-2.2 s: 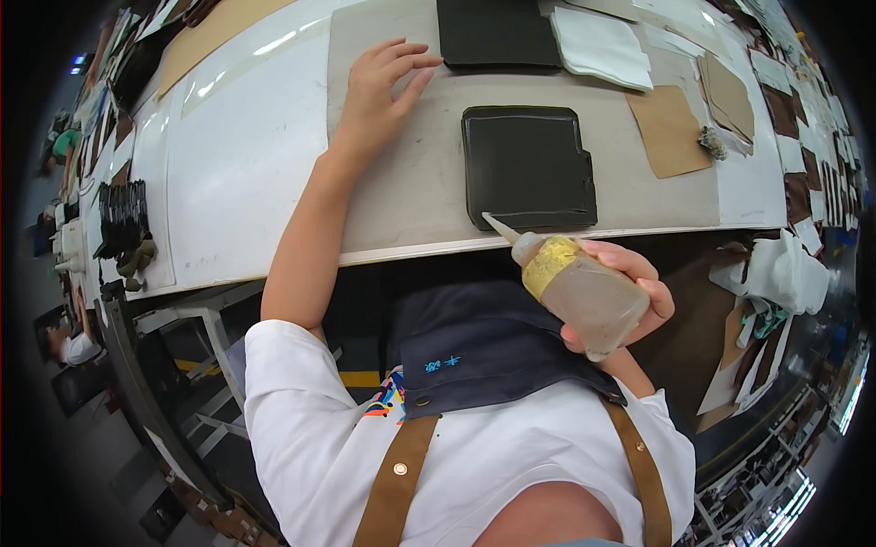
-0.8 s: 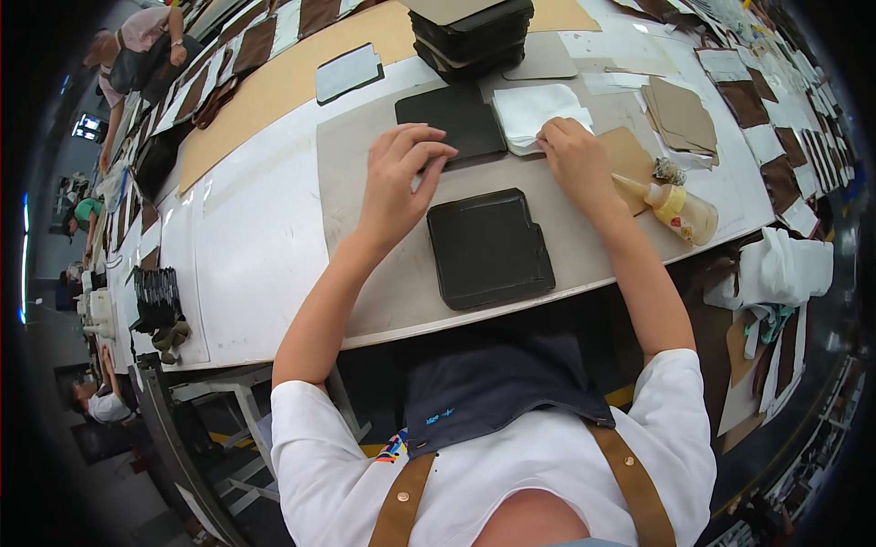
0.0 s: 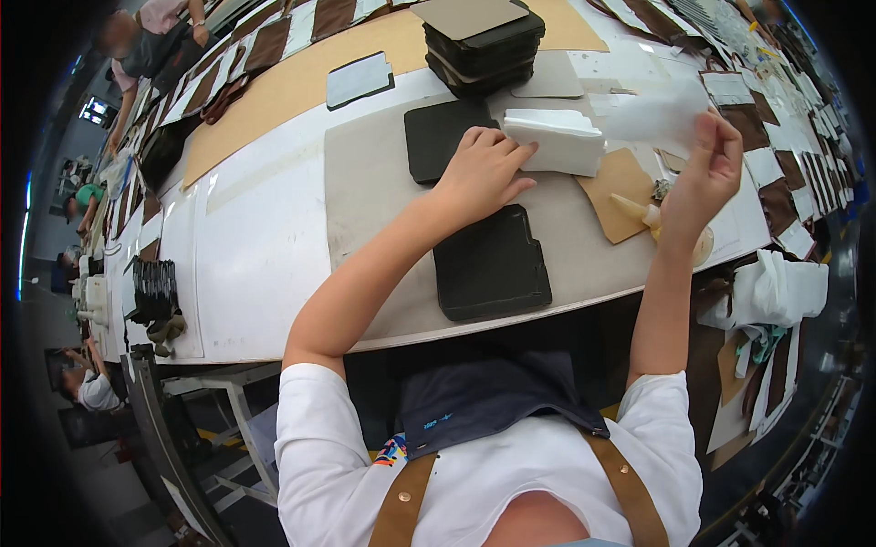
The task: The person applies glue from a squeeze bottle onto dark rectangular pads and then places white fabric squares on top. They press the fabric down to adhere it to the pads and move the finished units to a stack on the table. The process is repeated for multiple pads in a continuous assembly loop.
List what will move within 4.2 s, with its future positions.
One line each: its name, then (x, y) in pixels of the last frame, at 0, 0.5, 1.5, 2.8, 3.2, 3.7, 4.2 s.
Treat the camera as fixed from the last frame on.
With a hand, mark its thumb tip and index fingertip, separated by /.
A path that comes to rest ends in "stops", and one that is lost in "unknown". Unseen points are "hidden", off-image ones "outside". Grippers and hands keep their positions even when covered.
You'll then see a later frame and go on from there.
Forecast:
white fabric square: (657, 114) (664, 135) (509, 254) (490, 261) stops
left hand: (529, 182)/(533, 155) (573, 172)/(571, 164) (459, 236)/(463, 206) (459, 279)/(451, 252) (457, 280)/(450, 252) (457, 281)/(448, 254) (440, 271)/(443, 253)
right hand: (705, 116)/(700, 114) (685, 144)/(691, 144) (551, 235)/(550, 233) (524, 243)/(534, 236) (527, 248)/(526, 232) stops

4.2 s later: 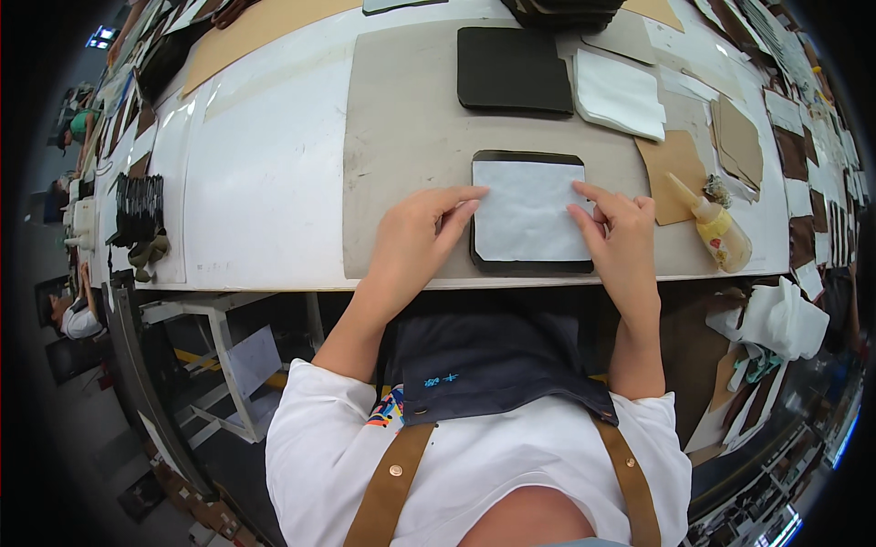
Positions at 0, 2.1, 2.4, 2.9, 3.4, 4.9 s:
dark rectangular pad: (531, 211) (531, 211) (531, 211) (531, 211) (531, 211) (403, 44)
white fabric square: (531, 211) (527, 209) (527, 209) (527, 209) (527, 209) (401, 42)
left hand: (473, 209)/(478, 189) (493, 296)/(498, 207) (511, 305)/(512, 209) (510, 276)/(499, 181) (486, 328)/(488, 275) (361, 37)/(358, 39)
right hand: (572, 210)/(577, 190) (553, 290)/(585, 207) (521, 315)/(538, 222) (538, 271)/(560, 178) (537, 313)/(536, 274) (590, 222)/(597, 213)

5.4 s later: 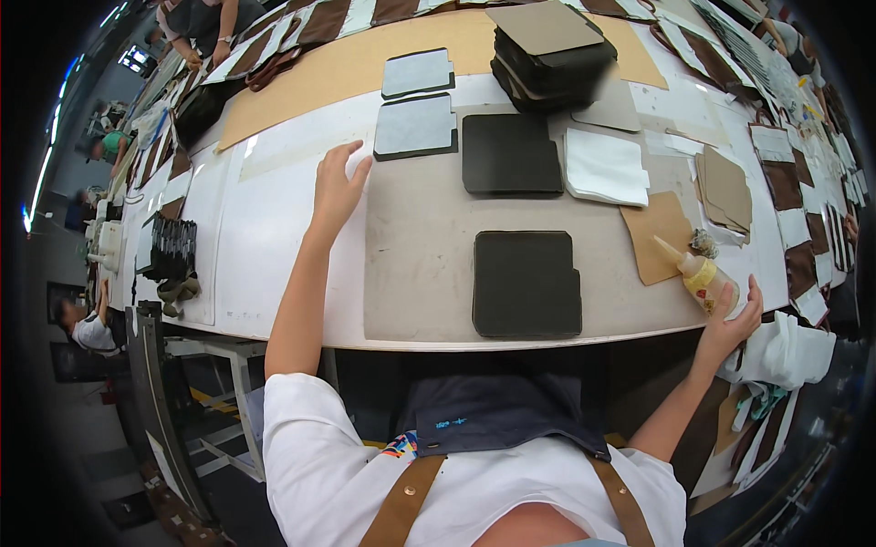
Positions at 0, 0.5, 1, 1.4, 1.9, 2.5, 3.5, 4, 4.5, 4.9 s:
glue squeeze bottle with yellow band: (708, 283) (728, 287) (712, 286) (764, 303) (671, 292) (637, 291) (566, 289) (544, 256) (545, 243) (538, 276)
tan cardboard template: (658, 237) (658, 237) (658, 237) (641, 250) stops
left hand: (368, 159)/(359, 143) (483, 251)/(492, 229) (578, 291)/(592, 259) (604, 312)/(615, 276) (497, 217)/(504, 207) (470, 203)/(481, 196) (469, 200)/(480, 192) (467, 197)/(475, 188) unknown
right hand: (729, 284)/(749, 276) (743, 297)/(748, 280) (729, 291)/(749, 269) (772, 327)/(778, 312) (689, 311)/(723, 274) (645, 308)/(698, 274) (569, 313)/(639, 264) (577, 278)/(622, 206) (585, 254)/(603, 181) (584, 290)/(594, 209)

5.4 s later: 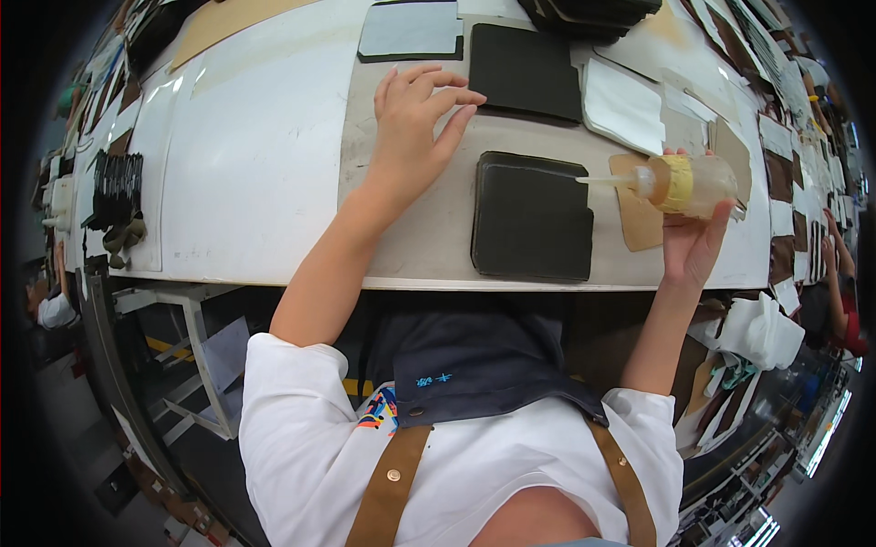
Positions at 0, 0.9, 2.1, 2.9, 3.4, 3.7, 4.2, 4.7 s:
glue squeeze bottle with yellow band: (687, 185) (689, 202) (694, 241) (683, 305) (649, 347) (629, 347) (567, 342) (680, 307)
right hand: (736, 200)/(701, 154) (716, 222)/(716, 159) (709, 272)/(719, 189) (705, 334)/(713, 283) (629, 377)/(695, 342) (595, 376)/(685, 350) (523, 380)/(630, 344) (697, 338)/(713, 298)

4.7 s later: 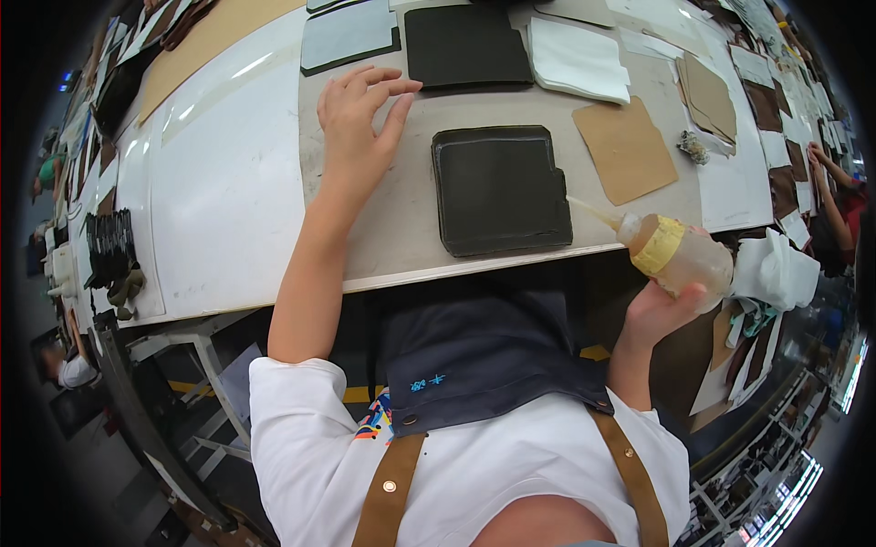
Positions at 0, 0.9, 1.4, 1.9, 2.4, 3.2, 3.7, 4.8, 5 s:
glue squeeze bottle with yellow band: (676, 256) (703, 186) stops
white fabric square: (578, 59) (578, 59) (578, 59) (576, 50) (682, 45) (708, 62) (538, 132) (510, 185) (502, 185)
left hand: (405, 99)/(414, 86) (405, 105)/(414, 93) (436, 105)/(453, 93) (548, 111)/(568, 86) (533, 104)/(545, 84) (609, 99)/(609, 102) (490, 93)/(522, 108) (459, 206)/(448, 147) (459, 208)/(458, 175)
right hand: (703, 287)/(715, 241) (732, 200)/(728, 190) (568, 92)/(571, 82) (569, 74)/(582, 82) (710, 67)/(691, 67) (683, 106)/(694, 106) (615, 162)/(625, 120) (553, 174)/(563, 176) (544, 171)/(559, 175)

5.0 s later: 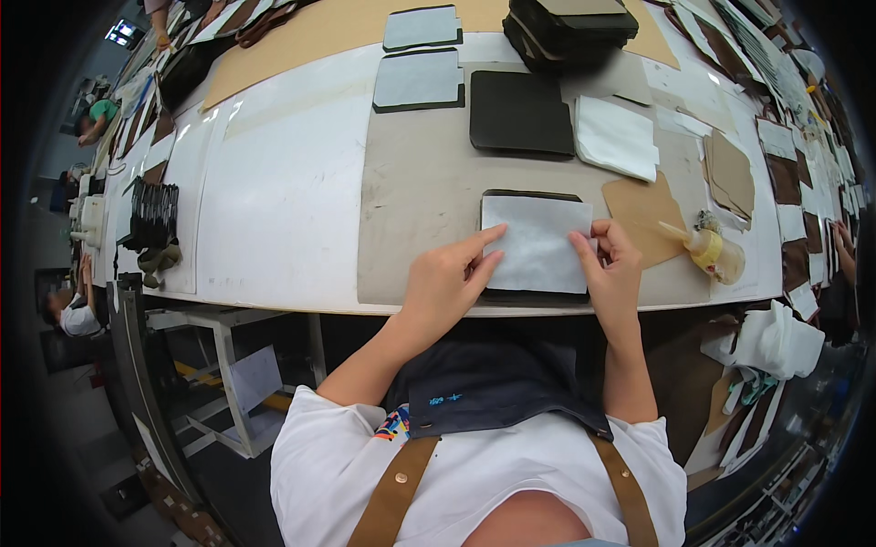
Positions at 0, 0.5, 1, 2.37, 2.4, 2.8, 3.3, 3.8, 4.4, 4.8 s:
left hand: (496, 257)/(500, 228) (498, 260)/(498, 228) (496, 262)/(497, 230) (482, 266)/(487, 235) (481, 267)/(486, 235) (514, 282)/(522, 224) (481, 262)/(503, 219) (444, 238)/(490, 181) (455, 245)/(496, 193) (475, 279)/(500, 223)
right hand: (574, 236)/(586, 240) (573, 236)/(588, 239) (573, 244)/(578, 225) (579, 246)/(581, 226) (580, 245)/(581, 225) (559, 253)/(557, 222) (542, 271)/(550, 221) (492, 340)/(496, 245) (515, 294)/(513, 286) (510, 293)/(509, 283)

